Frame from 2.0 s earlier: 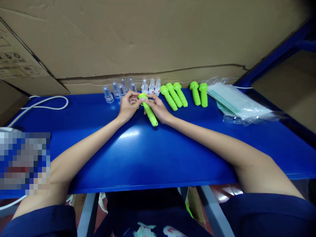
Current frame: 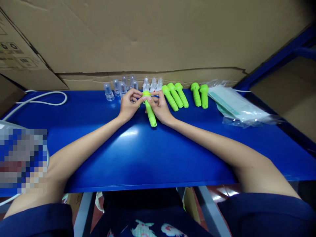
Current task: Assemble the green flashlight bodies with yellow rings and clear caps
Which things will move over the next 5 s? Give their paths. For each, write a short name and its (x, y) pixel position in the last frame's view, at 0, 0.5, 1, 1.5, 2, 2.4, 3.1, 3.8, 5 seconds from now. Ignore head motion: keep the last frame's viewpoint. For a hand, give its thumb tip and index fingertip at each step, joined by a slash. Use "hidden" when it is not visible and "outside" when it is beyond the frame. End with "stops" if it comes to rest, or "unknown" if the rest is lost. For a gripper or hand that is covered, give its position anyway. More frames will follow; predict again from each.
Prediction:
right hand: (146, 97)/(151, 95) (146, 96)/(149, 95) (147, 96)/(148, 93) (145, 95)/(144, 94) (145, 93)/(144, 99) (146, 94)/(147, 95) (146, 92)/(147, 97) (146, 93)/(152, 93) (147, 94)/(149, 94)

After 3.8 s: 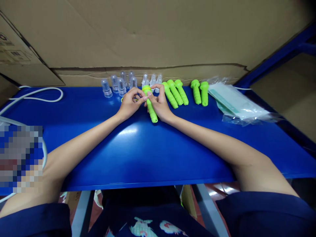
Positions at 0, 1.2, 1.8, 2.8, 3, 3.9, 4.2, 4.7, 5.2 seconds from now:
left hand: (147, 98)/(143, 97) (147, 94)/(141, 92) (145, 95)/(141, 92) (144, 97)/(140, 91) (144, 96)/(141, 93) (149, 96)/(139, 97) (150, 97)/(140, 98) (142, 92)/(142, 92) (141, 96)/(141, 92)
right hand: (145, 90)/(151, 90) (146, 90)/(148, 91) (145, 91)/(149, 91) (144, 92)/(150, 90) (143, 93)/(150, 90) (145, 90)/(146, 93) stops

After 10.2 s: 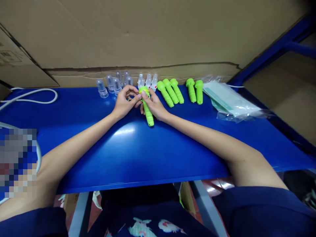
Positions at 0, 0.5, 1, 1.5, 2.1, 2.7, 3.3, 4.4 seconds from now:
left hand: (144, 95)/(137, 93) (145, 94)/(137, 93) (141, 89)/(137, 89) (139, 90)/(135, 88) (145, 96)/(143, 91) (145, 101)/(143, 100) (142, 97)/(141, 93) (151, 101)/(146, 95)
right hand: (139, 88)/(141, 94) (143, 84)/(138, 92) (143, 86)/(139, 94) (141, 88)/(139, 92) (151, 81)/(140, 93) (151, 82)/(145, 94) (148, 83)/(142, 94) unknown

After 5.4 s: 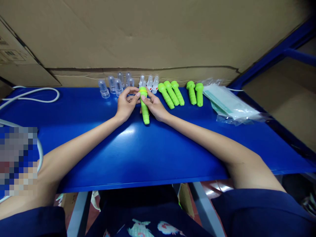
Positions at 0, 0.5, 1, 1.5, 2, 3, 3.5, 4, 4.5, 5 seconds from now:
right hand: (139, 94)/(139, 87) (142, 93)/(140, 88) (142, 93)/(137, 92) (143, 95)/(138, 92) (144, 92)/(139, 93) (142, 95)/(147, 91) (137, 99)/(147, 92) stops

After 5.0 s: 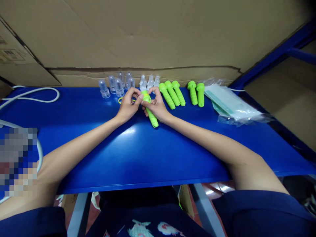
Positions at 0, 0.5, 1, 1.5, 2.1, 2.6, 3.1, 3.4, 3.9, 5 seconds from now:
right hand: (137, 99)/(148, 94) (138, 101)/(148, 94) (139, 99)/(151, 94) (139, 98)/(151, 94) (141, 94)/(145, 91) (142, 95)/(147, 93) (144, 93)/(149, 91) (143, 93)/(149, 91) (143, 94)/(148, 91) (141, 95)/(149, 92)

